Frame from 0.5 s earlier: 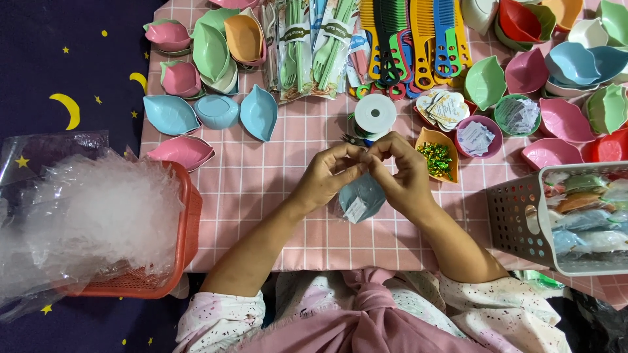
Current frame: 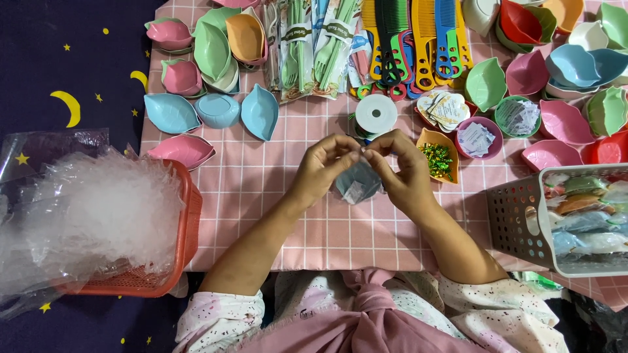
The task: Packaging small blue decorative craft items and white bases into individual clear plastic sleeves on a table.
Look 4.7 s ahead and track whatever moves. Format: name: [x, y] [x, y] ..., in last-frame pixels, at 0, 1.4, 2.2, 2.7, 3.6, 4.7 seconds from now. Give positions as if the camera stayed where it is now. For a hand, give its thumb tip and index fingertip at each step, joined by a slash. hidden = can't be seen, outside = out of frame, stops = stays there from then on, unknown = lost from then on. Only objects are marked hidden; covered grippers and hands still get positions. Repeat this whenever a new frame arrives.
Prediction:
left hand: [359, 155]/[360, 146] [347, 142]/[353, 138] [358, 151]/[358, 145] [368, 161]/[369, 152] [349, 148]/[348, 141] [341, 137]/[345, 132]
right hand: [366, 152]/[368, 153] [351, 157]/[361, 156] [387, 137]/[383, 139] [364, 148]/[364, 152] [350, 160]/[362, 149] [333, 168]/[347, 145]

